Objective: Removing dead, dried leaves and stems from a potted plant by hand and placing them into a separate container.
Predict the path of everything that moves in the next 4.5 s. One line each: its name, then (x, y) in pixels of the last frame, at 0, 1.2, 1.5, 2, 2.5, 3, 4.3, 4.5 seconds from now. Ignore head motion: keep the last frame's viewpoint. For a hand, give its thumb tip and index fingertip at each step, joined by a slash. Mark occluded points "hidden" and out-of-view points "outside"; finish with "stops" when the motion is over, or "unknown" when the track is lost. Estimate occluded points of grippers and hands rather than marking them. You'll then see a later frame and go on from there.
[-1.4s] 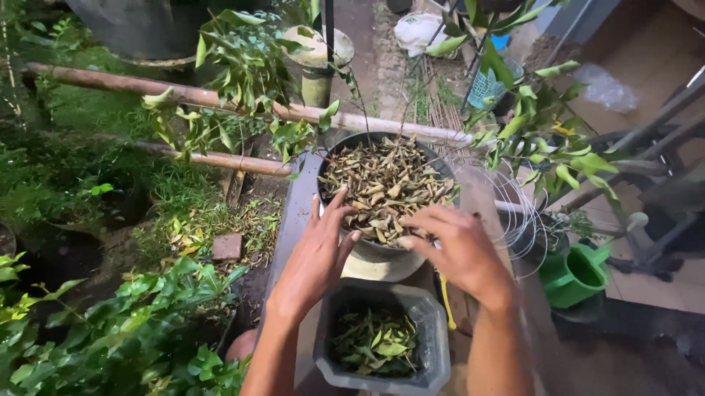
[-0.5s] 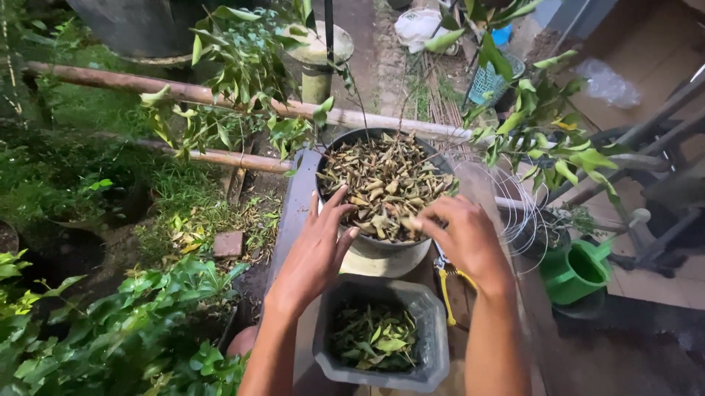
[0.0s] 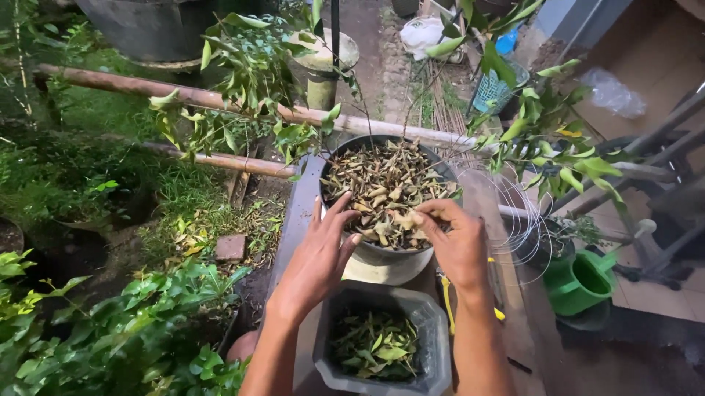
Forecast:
small dried leaf: hidden hidden hidden (440, 228) (404, 240) hidden hidden hidden
left hand: (361, 236)/(359, 217) (359, 238)/(361, 216) (360, 237)/(362, 212) (362, 240)/(361, 214) (359, 241)/(344, 214) (361, 235)/(343, 201) (323, 182)/(319, 176) (318, 181)/(311, 178)
right hand: (409, 215)/(411, 212) (451, 243)/(427, 226) (437, 256)/(420, 239) (447, 224)/(447, 215) (407, 258)/(400, 240) (390, 240)/(392, 212) (401, 246)/(399, 221) (411, 243)/(407, 226)

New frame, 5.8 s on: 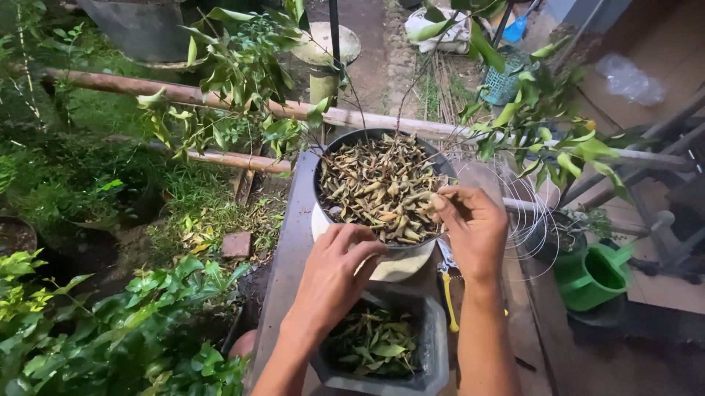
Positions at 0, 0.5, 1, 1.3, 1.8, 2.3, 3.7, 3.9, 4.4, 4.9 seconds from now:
left hand: (380, 257)/(385, 247) (383, 266)/(394, 241) (379, 268)/(387, 231) (371, 254)/(375, 227) (357, 248)/(347, 211) (371, 264)/(363, 209) (344, 252)/(333, 205) (345, 254)/(333, 205) (344, 255)/(338, 207) (342, 251)/(317, 195)
right hand: (433, 205)/(438, 191) (404, 293)/(389, 272) (436, 236)/(415, 212) (421, 253)/(423, 243) (394, 238)/(394, 209) (412, 225)/(413, 210) (370, 208)/(367, 206) (401, 221)/(395, 217) (405, 244)/(399, 216) (358, 192)/(338, 188)

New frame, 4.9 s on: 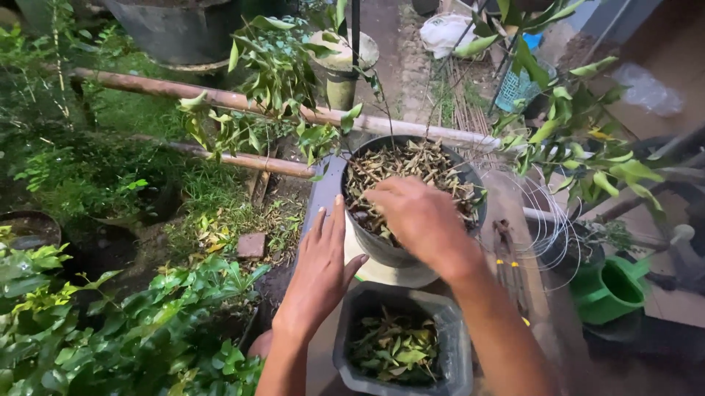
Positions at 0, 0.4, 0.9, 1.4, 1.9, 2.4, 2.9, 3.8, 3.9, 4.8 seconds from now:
left hand: (365, 258)/(342, 202) (359, 259)/(335, 204) (360, 257)/(337, 203) (367, 260)/(354, 209) (376, 266)/(363, 211) (377, 266)/(360, 209) (374, 269)/(355, 210) (372, 268)/(353, 213) (373, 269)/(355, 210) (362, 271)/(334, 214)
right hand: (383, 200)/(363, 196) (352, 192)/(360, 191) (374, 190)/(368, 204) (438, 304)/(433, 312) (394, 244)/(381, 211) (433, 226)/(418, 205) (384, 216)/(388, 197) (439, 299)/(437, 287) (472, 257)/(472, 244) (413, 308)/(407, 289)

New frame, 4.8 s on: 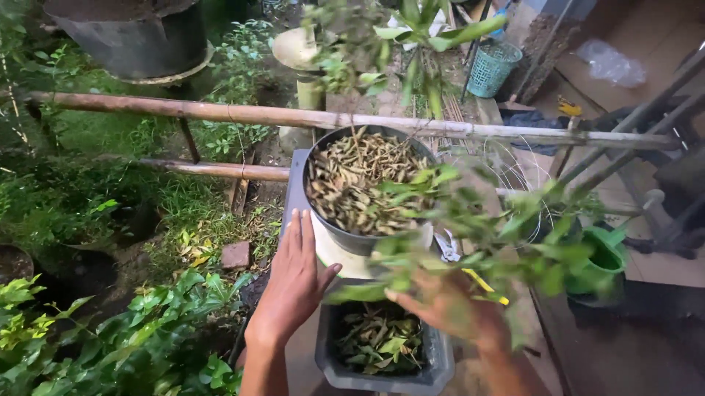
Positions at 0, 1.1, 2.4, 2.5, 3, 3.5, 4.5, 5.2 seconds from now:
round cream turntable stand: (361, 263) (368, 258) (377, 259) stops
left hand: (340, 266)/(306, 213) (350, 266)/(324, 218) (353, 244)/(330, 216) (351, 245)/(331, 214) (357, 250)/(341, 208) (359, 252)/(343, 209) (360, 250)/(337, 202) (359, 253)/(344, 203)
right hand: (392, 297)/(386, 280) (373, 248)/(366, 231) (368, 208)/(367, 208) (360, 213)/(359, 210) (375, 208)/(374, 199) (386, 199)/(388, 196) (385, 342)/(387, 339) (392, 319)/(403, 318)

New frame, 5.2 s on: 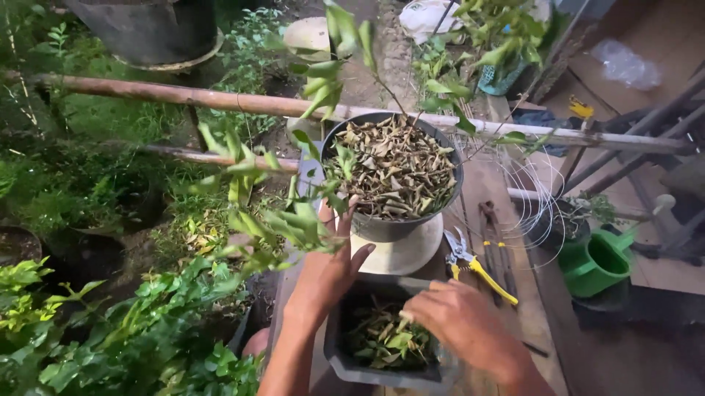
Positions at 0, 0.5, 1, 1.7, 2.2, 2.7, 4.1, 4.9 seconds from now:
left hand: (371, 248)/(358, 197) (372, 248)/(356, 203) (339, 223)/(341, 191) (363, 242)/(358, 202) (372, 249)/(356, 202) (372, 252)/(358, 205) (323, 222)/(323, 190) (307, 236)/(307, 213)
right hand: (403, 315)/(412, 316) (392, 225)/(387, 186) (409, 189)/(409, 174) (430, 211)/(431, 211) (418, 199)/(420, 187) (421, 320)/(411, 315) (433, 306)/(430, 297) (440, 194)/(440, 188)

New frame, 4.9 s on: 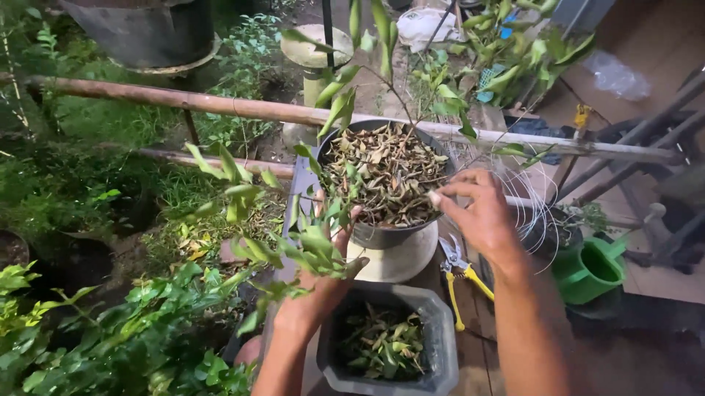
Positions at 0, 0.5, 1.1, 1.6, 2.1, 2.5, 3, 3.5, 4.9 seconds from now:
left hand: (305, 243)/(306, 219) (298, 251)/(299, 230) (291, 269)/(294, 250) (290, 265)/(293, 248) (294, 265)/(301, 251) (288, 260)/(295, 248) (281, 259)/(289, 249) (288, 251)/(297, 244) (317, 209)/(339, 204)
right hand: (439, 201)/(439, 195) (446, 203)/(439, 192) (431, 196)/(432, 189) (422, 252)/(422, 237) (417, 315)/(411, 304) (423, 186)/(419, 191) (414, 179)/(408, 166) (443, 258)/(433, 247) (453, 273)/(453, 273)

